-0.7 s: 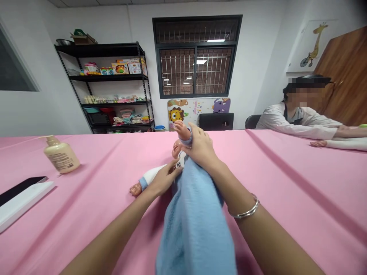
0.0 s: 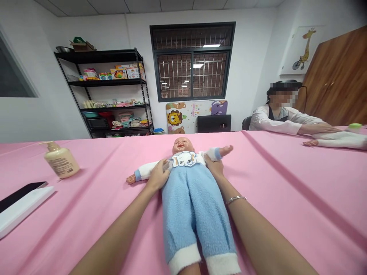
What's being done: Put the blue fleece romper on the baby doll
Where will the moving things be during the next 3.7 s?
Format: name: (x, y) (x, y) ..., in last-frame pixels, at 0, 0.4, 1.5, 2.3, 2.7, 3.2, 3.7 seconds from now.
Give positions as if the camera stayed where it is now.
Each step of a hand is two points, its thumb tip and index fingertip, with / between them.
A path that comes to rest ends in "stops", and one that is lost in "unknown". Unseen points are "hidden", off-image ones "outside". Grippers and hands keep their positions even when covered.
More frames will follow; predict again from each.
blue fleece romper: (192, 200) (186, 195) (189, 196) (189, 193) (183, 194) (184, 190) (186, 191)
left hand: (167, 170)/(168, 159) (161, 170)/(158, 155) (166, 176)/(167, 169) (161, 168)/(160, 168) (164, 169)/(165, 171) (164, 168)/(164, 172) (165, 166)/(160, 172)
right hand: (205, 154)/(209, 155) (220, 157)/(230, 157) (206, 158)/(213, 167) (204, 165)/(211, 171) (186, 189)/(191, 188) (174, 248)/(181, 251) (200, 166)/(203, 172)

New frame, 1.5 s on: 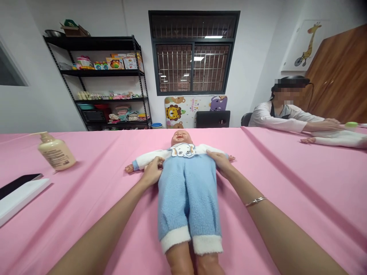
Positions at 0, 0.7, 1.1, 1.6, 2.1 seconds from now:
left hand: (165, 170)/(166, 162) (159, 162)/(159, 161) (163, 163)/(163, 165) (163, 162)/(163, 166) (164, 160)/(159, 166)
right hand: (206, 152)/(212, 161) (204, 160)/(210, 166) (186, 182)/(191, 182) (174, 239)/(181, 242) (199, 160)/(202, 166)

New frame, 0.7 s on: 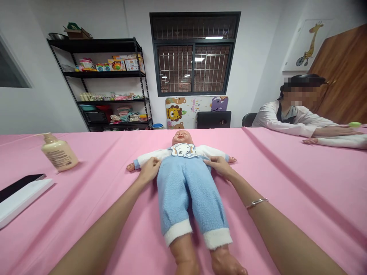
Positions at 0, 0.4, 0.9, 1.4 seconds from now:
right hand: (204, 160)/(211, 166) (186, 182)/(191, 182) (174, 238)/(180, 241) (199, 161)/(202, 167)

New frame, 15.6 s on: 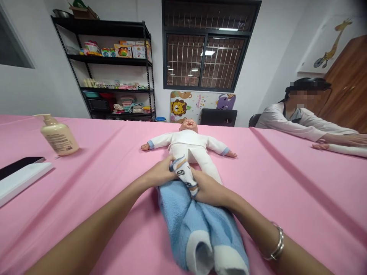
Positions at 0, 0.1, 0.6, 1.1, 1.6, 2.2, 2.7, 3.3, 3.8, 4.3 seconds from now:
baby doll: (188, 147) (188, 147) (188, 147) (188, 147) (188, 147) (188, 147) (196, 149) stops
blue fleece romper: (192, 214) (193, 214) (203, 200) (200, 203) (192, 195) (195, 200) (189, 203) (190, 206) (189, 194) (193, 195)
left hand: (185, 173)/(183, 163) (186, 165)/(184, 159) (179, 176)/(188, 176) (182, 179)/(195, 175) (179, 156)/(182, 154) (183, 158)/(184, 156) (186, 162)/(187, 166) (173, 163)/(176, 162) (165, 159)/(152, 160) (187, 167)/(180, 177)
right hand: (194, 191)/(178, 171) (197, 190)/(181, 164) (203, 178)/(192, 158) (206, 180)/(196, 168) (205, 181)/(193, 161) (199, 188)/(191, 181) (200, 187)/(189, 171) (194, 191)/(191, 189) (201, 166)/(201, 163) (206, 159)/(205, 159)

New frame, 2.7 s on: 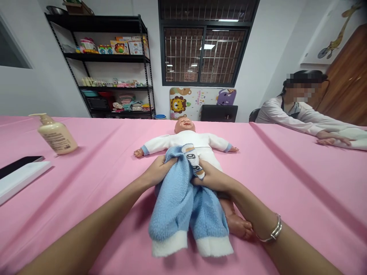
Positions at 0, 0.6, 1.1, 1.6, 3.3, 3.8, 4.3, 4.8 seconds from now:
blue fleece romper: (185, 197) (185, 200) (186, 189) (188, 190) (181, 195) (181, 201) (186, 208) (179, 201)
left hand: (181, 157)/(183, 161) (169, 159)/(172, 158) (161, 155)/(149, 156) (182, 162)/(176, 173) (179, 168)/(183, 168) (184, 189)/(187, 188) (192, 196)/(204, 201) (179, 163)/(183, 158)
right hand: (195, 181)/(184, 166) (189, 185)/(186, 183) (197, 161)/(197, 158) (201, 154)/(201, 154) (201, 156)/(206, 151) (213, 151)/(204, 147) (202, 151)/(210, 136) (188, 168)/(176, 160)

